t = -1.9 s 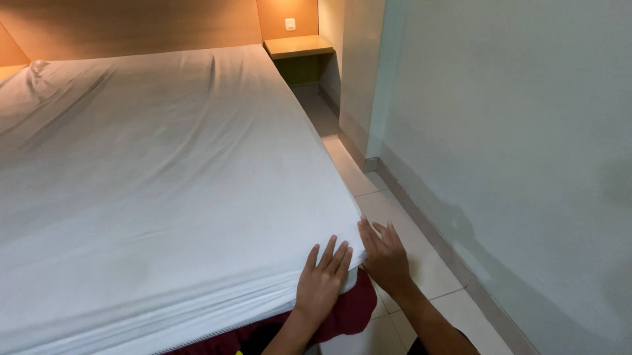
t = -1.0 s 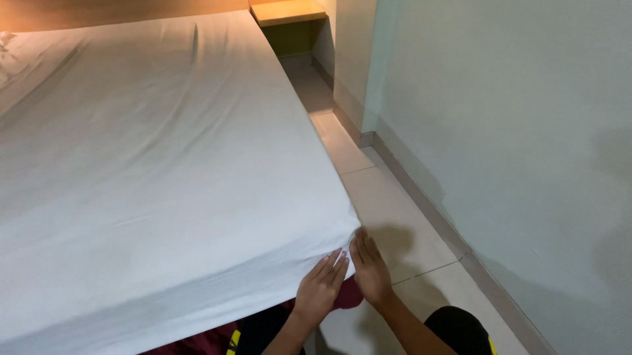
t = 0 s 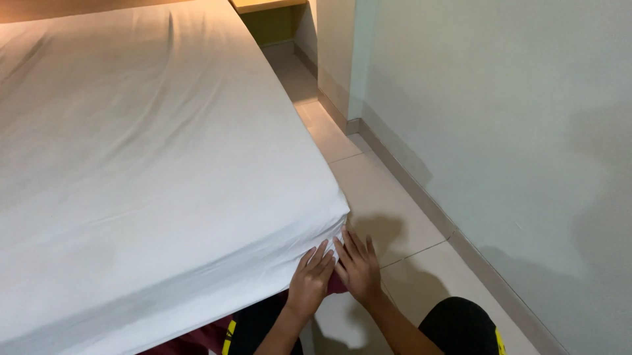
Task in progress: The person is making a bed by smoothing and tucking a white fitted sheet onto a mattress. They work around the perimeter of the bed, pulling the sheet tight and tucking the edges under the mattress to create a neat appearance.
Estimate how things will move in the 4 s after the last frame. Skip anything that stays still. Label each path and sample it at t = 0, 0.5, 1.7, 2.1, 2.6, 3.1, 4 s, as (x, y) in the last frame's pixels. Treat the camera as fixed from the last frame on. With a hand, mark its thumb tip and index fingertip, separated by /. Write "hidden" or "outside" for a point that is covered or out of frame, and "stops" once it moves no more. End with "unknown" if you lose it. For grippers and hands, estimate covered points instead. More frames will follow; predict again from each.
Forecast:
white fitted sheet: (148, 163) (154, 162) (156, 142) (163, 143) (191, 153) (200, 154) (200, 166)
left hand: (326, 272)/(332, 258) (328, 278)/(335, 256) (312, 207)/(303, 193) (315, 203)/(306, 189) (330, 205)/(316, 187) (327, 198)/(317, 183) (343, 239)/(350, 223)
right hand: (335, 263)/(338, 237) (341, 254)/(350, 232) (326, 195)/(320, 179) (328, 191)/(321, 174) (359, 213)/(357, 188) (358, 211)/(358, 186) (367, 217)/(374, 191)

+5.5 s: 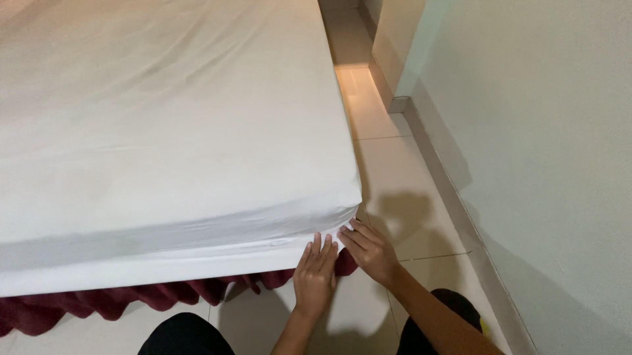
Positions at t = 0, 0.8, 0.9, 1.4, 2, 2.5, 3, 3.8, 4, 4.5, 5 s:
white fitted sheet: (173, 133) (187, 136) (187, 138) (182, 137) (179, 135) (164, 135) (154, 138) (133, 123) (120, 117) (107, 120) (116, 122)
left hand: (328, 257)/(336, 246) (326, 274)/(337, 257) (326, 273)/(337, 257) (328, 273)/(338, 258) (296, 270)/(312, 256) (301, 274)/(313, 259) (284, 257)/(303, 239) (281, 261)/(294, 238) (288, 269)/(294, 244) (310, 211)/(299, 176) (313, 203)/(311, 193)
right hand: (346, 242)/(341, 232) (341, 276)/(350, 257) (341, 269)/(353, 246) (342, 262)/(342, 246) (338, 258)/(345, 242) (324, 259)/(317, 239) (322, 261)/(313, 239) (311, 252)/(307, 231) (318, 238)/(312, 221) (332, 204)/(328, 176) (340, 194)/(332, 187)

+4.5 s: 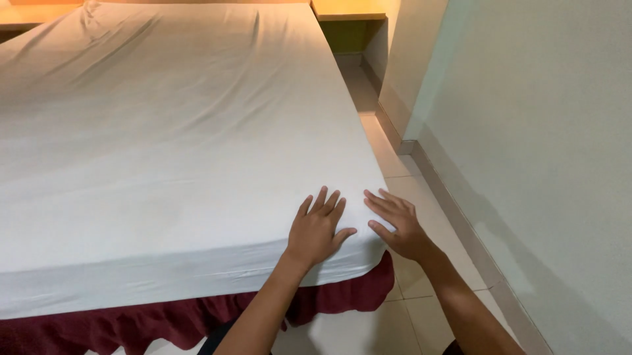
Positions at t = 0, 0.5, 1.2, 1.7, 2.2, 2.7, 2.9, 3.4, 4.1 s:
white fitted sheet: (188, 153) (195, 154) (206, 149) (216, 143) (225, 145) (221, 149) (220, 150) (230, 145) (223, 149)
left hand: (353, 230)/(341, 200) (356, 223)/(353, 214) (364, 232)/(363, 221) (371, 255)/(380, 227) (367, 244)/(379, 230) (372, 249)/(376, 238) (364, 252)/(383, 238) (368, 247)/(376, 234) (373, 266)/(385, 256)
right hand: (370, 224)/(365, 200) (376, 216)/(368, 211) (382, 230)/(376, 218) (366, 253)/(401, 220) (365, 255)/(393, 228) (359, 260)/(388, 227) (369, 254)/(386, 229) (367, 258)/(393, 230) (387, 264)/(385, 253)

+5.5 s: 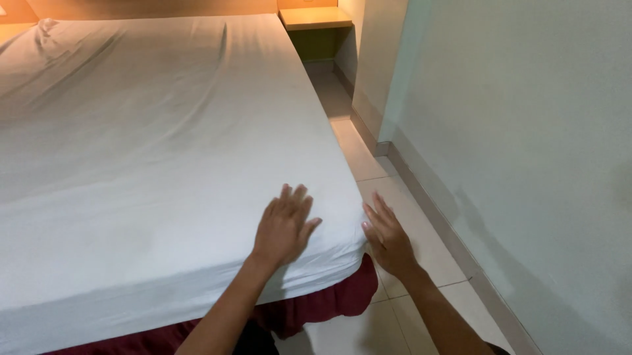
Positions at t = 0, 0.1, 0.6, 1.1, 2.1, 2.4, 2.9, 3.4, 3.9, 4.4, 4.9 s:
white fitted sheet: (168, 168) (165, 167) (180, 146) (183, 146) (187, 146) (181, 146) (132, 102) stops
left hand: (317, 221)/(308, 198) (304, 205)/(292, 188) (293, 167)/(292, 154) (296, 174)/(292, 157) (296, 171)/(289, 158) (297, 173)/(287, 157) (274, 188)/(275, 175) (143, 160)/(146, 145) outside outside outside
right hand: (366, 225)/(365, 204) (345, 215)/(344, 198) (309, 168)/(318, 148) (307, 173)/(313, 150) (303, 164)/(306, 140) (300, 163)/(304, 140) (287, 171)/(293, 147) (232, 162)/(245, 132) (128, 123)/(148, 84) outside outside

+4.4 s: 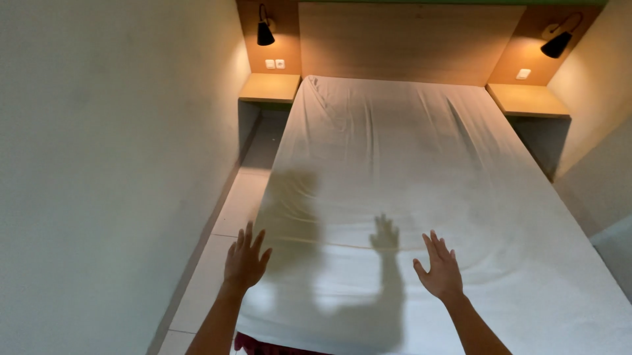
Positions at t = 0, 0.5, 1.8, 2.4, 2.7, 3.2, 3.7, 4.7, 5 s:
white fitted sheet: (415, 207) (415, 207) (415, 207) (415, 207) (415, 207) (415, 207) (415, 207) (374, 182) (371, 176)
left hand: (270, 250)/(261, 229) (248, 241)/(242, 222) (191, 190)/(192, 175) (196, 160)/(198, 146) (202, 144)/(202, 131) (221, 120)/(221, 108) (238, 117)/(240, 109) (281, 146)/(285, 134) (291, 144)/(290, 132)
right hand: (415, 261)/(425, 234) (368, 240)/(376, 216) (292, 207)/(304, 187) (277, 185)/(290, 166) (282, 166)/(294, 148) (288, 141)/(297, 124) stops

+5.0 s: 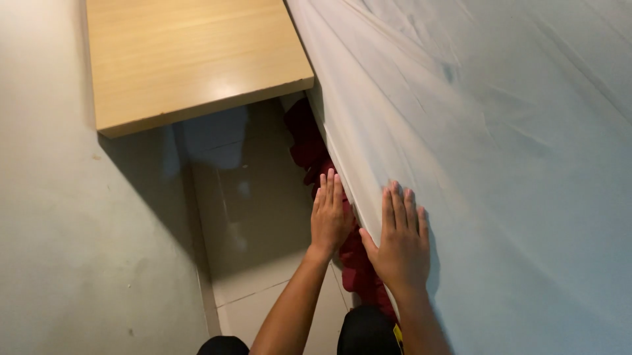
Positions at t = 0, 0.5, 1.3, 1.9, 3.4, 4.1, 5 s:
white fitted sheet: (484, 177) (468, 193) (480, 170) (484, 185) (493, 124) (500, 122) (474, 141)
left hand: (347, 203)/(335, 176) (338, 193)/(339, 171) (308, 205)/(316, 188) (310, 200)/(317, 180) (308, 100)/(313, 80) (307, 106)/(315, 88) (312, 163)/(306, 135)
right hand: (362, 232)/(390, 189) (339, 236)/(369, 186) (314, 237)/(322, 213) (313, 229)/(319, 203) (317, 129)/(322, 108) (317, 129)/(321, 112) (315, 173)/(318, 143)

